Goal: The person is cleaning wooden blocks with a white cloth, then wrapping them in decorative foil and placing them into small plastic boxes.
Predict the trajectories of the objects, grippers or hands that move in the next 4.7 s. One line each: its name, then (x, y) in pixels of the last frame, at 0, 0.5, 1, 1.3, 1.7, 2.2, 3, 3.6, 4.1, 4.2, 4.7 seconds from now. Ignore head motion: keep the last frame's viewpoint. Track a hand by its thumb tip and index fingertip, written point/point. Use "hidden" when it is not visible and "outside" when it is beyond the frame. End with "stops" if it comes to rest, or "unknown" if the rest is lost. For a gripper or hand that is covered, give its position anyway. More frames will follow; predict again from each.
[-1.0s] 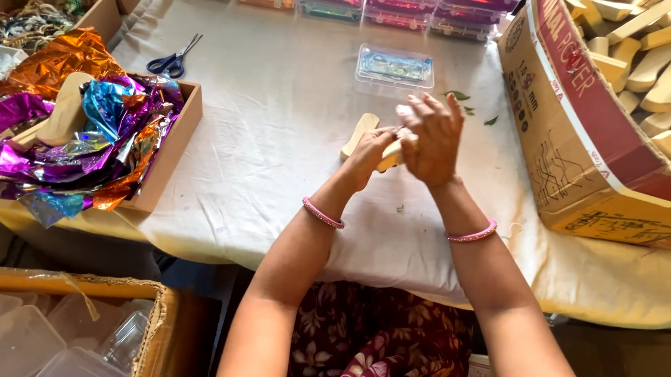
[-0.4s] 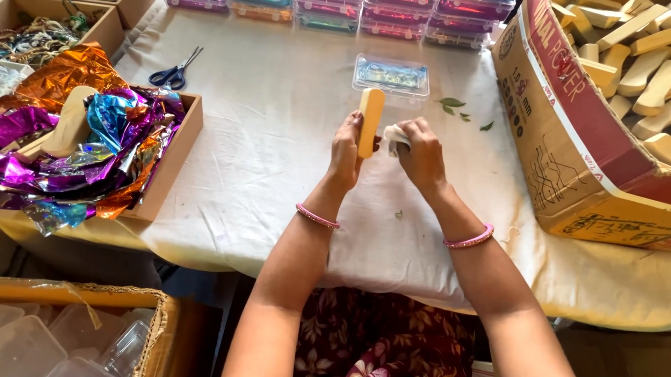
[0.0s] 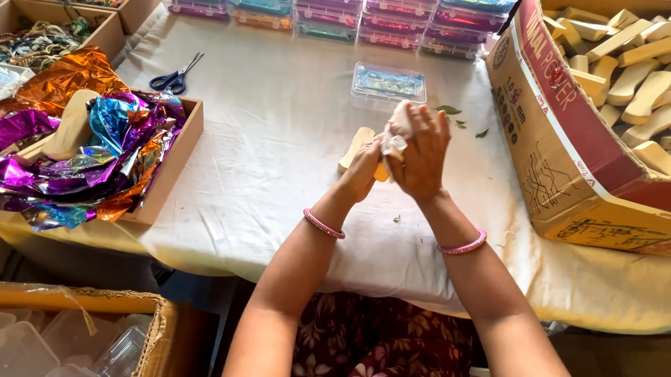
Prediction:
pale wooden block: (386, 161) (382, 163) (384, 144) (394, 154) (388, 162) (387, 146) (388, 161) (392, 157) (380, 159) (387, 156) (376, 158)
white cloth: (397, 131) (386, 136) (368, 143) (429, 120) (403, 126) (370, 123) (408, 117) (411, 117) (395, 119) (414, 110) (397, 115)
left hand: (382, 135)/(400, 131) (382, 138)/(396, 136) (369, 130)/(384, 123) (395, 138)/(404, 134) (387, 140)/(399, 137) (366, 135)/(386, 127) (384, 137)/(397, 130) (374, 129)/(398, 127) (346, 121)/(388, 121) (356, 123)/(394, 126) (343, 120)/(384, 120)
right hand: (387, 148)/(392, 120) (384, 154)/(383, 127) (378, 149)/(379, 126) (426, 128)/(429, 116) (393, 146)/(395, 122) (363, 169)/(364, 128) (398, 138)/(402, 109) (404, 129)/(412, 104) (385, 143)/(390, 111) (400, 131)/(411, 102) (381, 139)/(395, 105)

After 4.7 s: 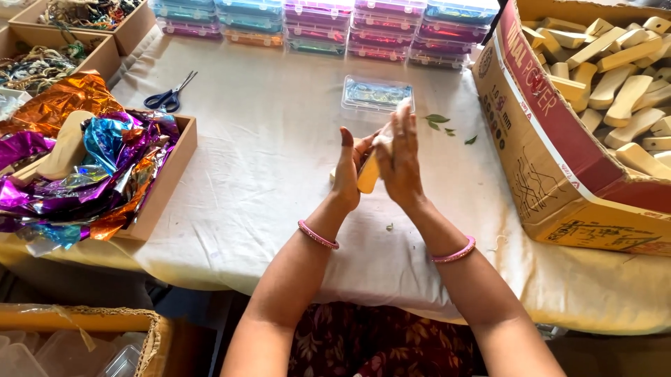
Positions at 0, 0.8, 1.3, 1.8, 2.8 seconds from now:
pale wooden block: (372, 168) (374, 156) (389, 172) (383, 178) (374, 151)
white cloth: (391, 126) (386, 125) (396, 145) (397, 125) hidden
left hand: (338, 131)/(379, 130) (372, 142)/(378, 130) (396, 160)/(400, 153) (385, 155)/(396, 150) (367, 140)/(367, 132)
right hand: (376, 148)/(389, 116) (395, 147)/(393, 122) (411, 139)/(400, 136) (385, 151)/(380, 138) (384, 141)/(378, 127)

